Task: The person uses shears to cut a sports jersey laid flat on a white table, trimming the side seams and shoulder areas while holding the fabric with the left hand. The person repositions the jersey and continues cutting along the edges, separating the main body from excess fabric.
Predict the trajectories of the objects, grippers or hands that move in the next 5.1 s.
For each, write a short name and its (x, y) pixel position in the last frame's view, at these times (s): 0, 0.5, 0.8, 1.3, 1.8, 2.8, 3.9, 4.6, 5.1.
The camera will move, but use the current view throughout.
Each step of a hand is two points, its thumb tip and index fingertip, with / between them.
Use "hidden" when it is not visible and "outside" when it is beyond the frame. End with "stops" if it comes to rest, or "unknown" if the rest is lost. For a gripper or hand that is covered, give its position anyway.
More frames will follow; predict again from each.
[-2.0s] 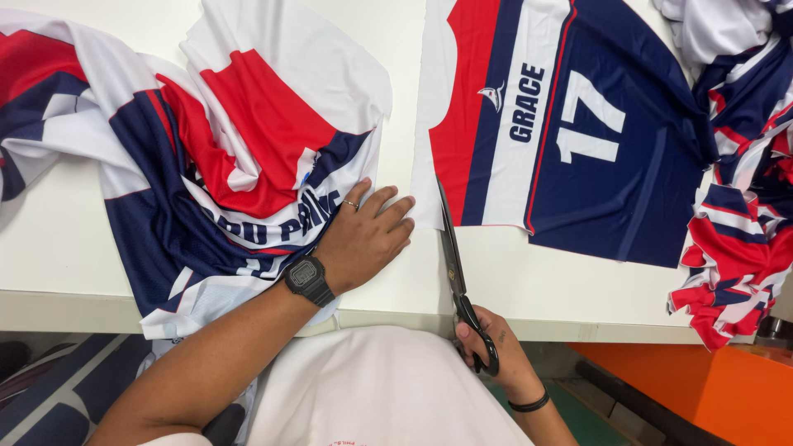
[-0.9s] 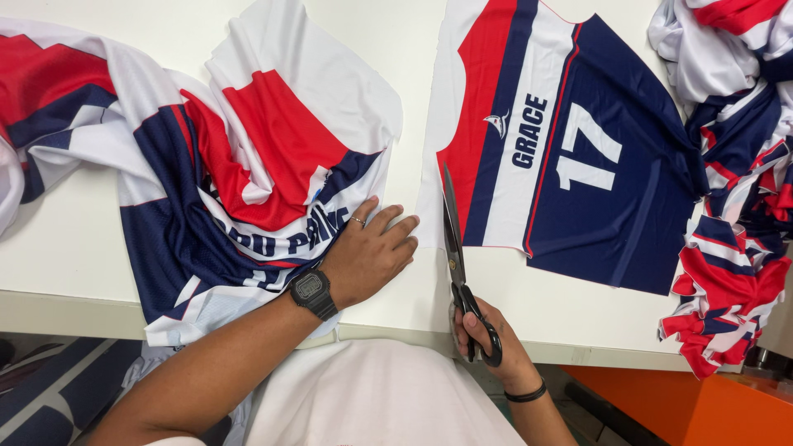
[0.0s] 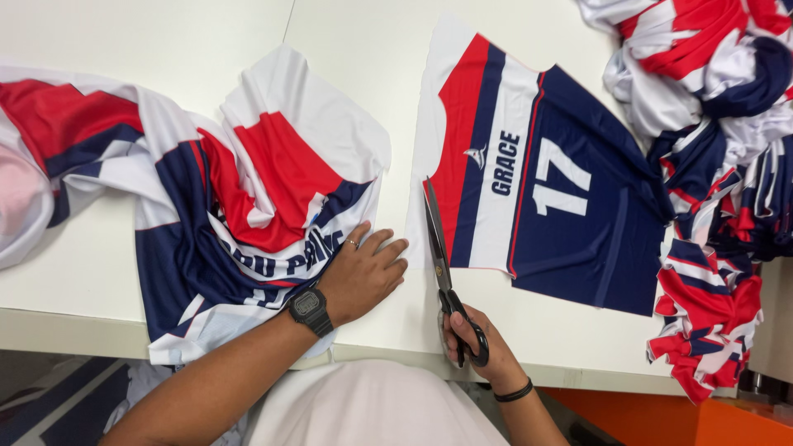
black-handled shears: (446, 287) (448, 311) (510, 241) (614, 227) (609, 71) (393, 342) (384, 338) (398, 341) (421, 337)
GRACE 17 jersey back panel: (535, 173) (539, 182) (513, 173) (480, 224) (491, 175) (484, 118) (478, 107) (481, 111) (486, 107)
left hand: (399, 279)/(401, 264) (391, 254)/(392, 251) (388, 60)/(379, 27) (433, 184)/(441, 138) (423, 178)/(407, 120) (375, 218)/(379, 176) stops
right hand: (456, 309)/(448, 329) (452, 335)/(448, 347) (484, 283)/(516, 278) (581, 253)/(613, 254) (564, 126)/(606, 124) (387, 384)/(377, 398) (369, 368)/(365, 387) (384, 372)/(386, 396) (409, 367)/(420, 387)

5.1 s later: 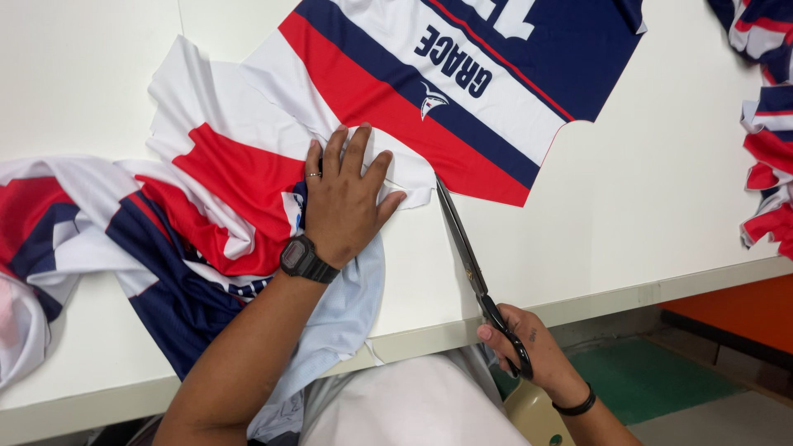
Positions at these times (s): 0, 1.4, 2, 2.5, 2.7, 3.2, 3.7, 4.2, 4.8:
black-handled shears: (482, 294) (518, 275) (534, 260) (549, 249) (546, 250) (533, 244) (524, 243) (519, 235) (510, 230)
GRACE 17 jersey back panel: (473, 40) (524, 64) (520, 67) (536, 76) (533, 80) (535, 83) (527, 81) stops
left hand: (399, 199)/(385, 157) (456, 236)/(448, 205) (457, 238)/(448, 208) (458, 242)/(450, 212) (456, 246)/(451, 214) (454, 250)/(450, 215) (452, 249)/(447, 216) stops
right hand: (477, 325)/(495, 339) (525, 301)/(536, 316) (540, 289)/(559, 296) (557, 279)/(576, 280) (562, 279)/(576, 280) (547, 271)/(560, 272) (535, 270)/(549, 273) (537, 261)/(550, 264) (526, 257)/(542, 258)

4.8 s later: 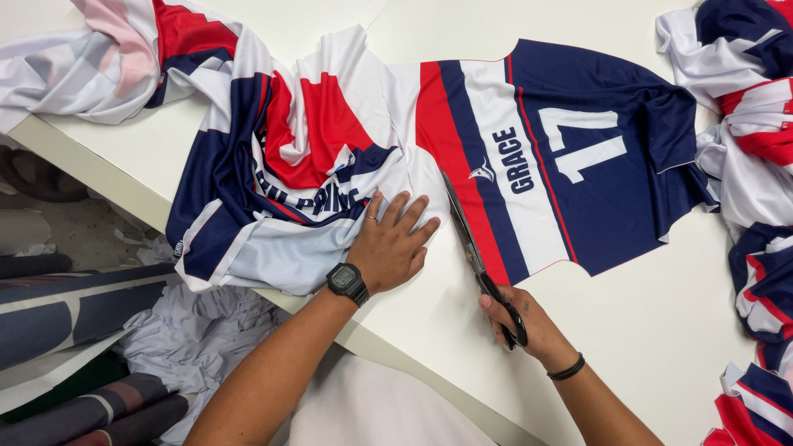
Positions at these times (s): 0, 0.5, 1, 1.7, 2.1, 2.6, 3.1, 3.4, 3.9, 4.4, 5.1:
black-handled shears: (478, 269) (478, 270) (482, 261) (570, 213) (639, 227) (555, 374) (482, 360) (487, 353) (490, 320) (491, 319) (504, 317)
GRACE 17 jersey back panel: (548, 151) (549, 153) (551, 154) (553, 154) (603, 205) (591, 290) (589, 275) (583, 271) (583, 266) stops
left hand: (422, 249)/(434, 219) (421, 250)/(433, 220) (422, 251)/(434, 220) (421, 245)/(429, 215) (445, 216)/(452, 186) (477, 197)/(483, 187) (453, 237)/(461, 199) (451, 237)/(455, 194) (449, 239)/(450, 193) stops
right hand: (478, 294)/(490, 314) (476, 297)/(489, 313) (481, 284)/(495, 303) (564, 258)/(590, 242) (614, 266)/(651, 264) (521, 426)/(528, 412) (482, 411)/(480, 420) (487, 387)/(483, 401) (490, 353)/(491, 371) (489, 349)/(490, 365) (507, 351)/(517, 366)

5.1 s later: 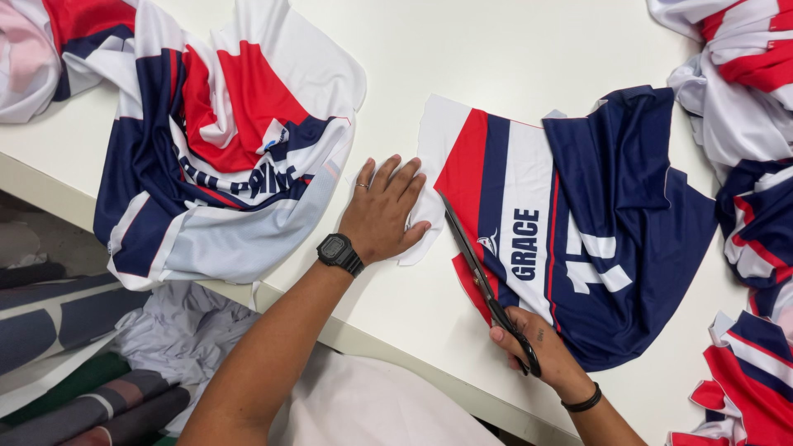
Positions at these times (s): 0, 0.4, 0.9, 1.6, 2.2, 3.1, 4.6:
black-handled shears: (487, 294) (496, 294) (506, 291) (508, 284) (451, 296) (390, 246) (392, 214)
GRACE 17 jersey back panel: (561, 235) (567, 236) (572, 232) (575, 232) (548, 204) (540, 183) (530, 167)
left hand: (423, 225)/(419, 177) (424, 226)/(418, 177) (425, 226)/(421, 176) (427, 228)/(423, 178) (407, 193)/(401, 192) (408, 156)/(412, 146) (405, 147)/(409, 142)
right hand: (488, 328)/(503, 340) (500, 327)/(509, 335) (512, 322)/(522, 332) (512, 314)/(526, 325) (458, 329)/(455, 344) (377, 259)/(369, 290) (379, 225)/(368, 257)

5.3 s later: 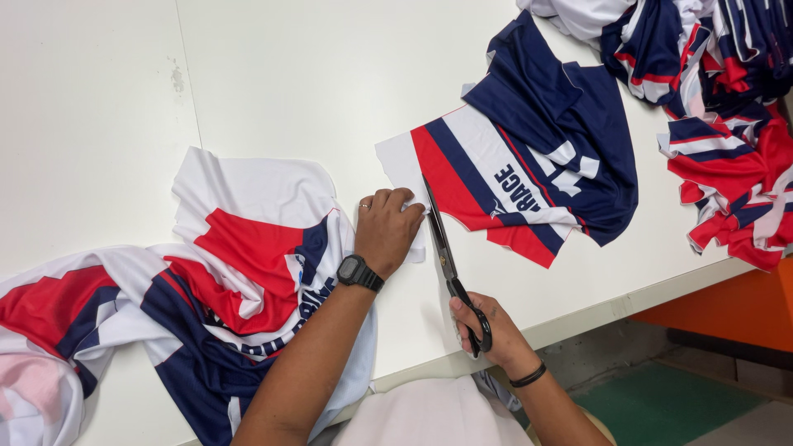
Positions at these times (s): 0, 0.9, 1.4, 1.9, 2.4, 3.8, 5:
black-handled shears: (451, 275) (446, 252) (443, 235) (439, 232) (436, 218) hidden (257, 304)
GRACE 17 jersey back panel: (538, 167) (541, 169) (544, 167) (545, 169) (553, 173) outside hidden
NORD PRIME printed fabric sheet: (217, 304) (217, 304) (217, 304) (217, 304) (217, 304) hidden (167, 212)
left hand: (421, 217)/(421, 211) (420, 216)/(420, 210) (417, 217)/(418, 209) (416, 215)/(418, 208) (415, 215)/(417, 208) (288, 151)/(279, 131) (358, 374)/(348, 368)
right hand: (450, 296)/(458, 319) (445, 275)/(455, 298) (448, 254)/(450, 278) (441, 252)/(447, 277) (441, 236)/(444, 262) (498, 98)/(523, 74) (318, 290)/(307, 263)

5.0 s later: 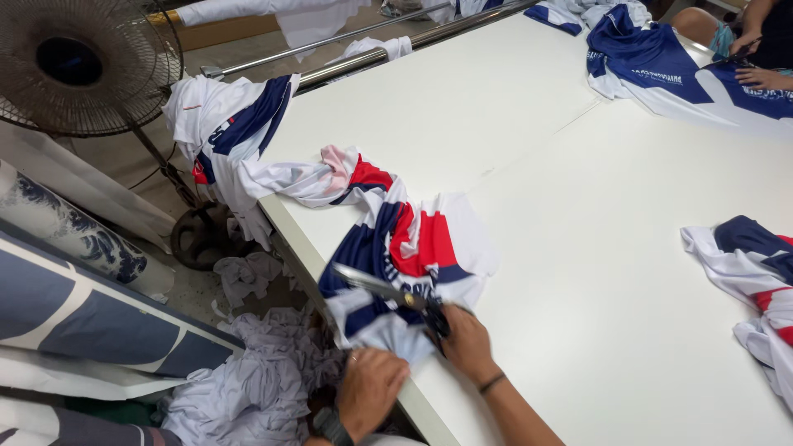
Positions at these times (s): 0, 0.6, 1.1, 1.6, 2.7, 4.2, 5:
black-handled shears: (409, 300) (638, 363) outside outside hidden outside outside
NORD PRIME printed fabric sheet: (390, 254) (500, 299) (521, 345) (525, 319) (553, 284) (532, 246) (532, 272)
left hand: (412, 378)/(410, 370) (432, 297)/(433, 276) (412, 253)/(410, 234) (463, 158)/(460, 141) (471, 136)/(466, 128) outside/(589, 433) outside
right hand: (434, 333)/(449, 314) (630, 408)/(641, 397) outside outside unknown

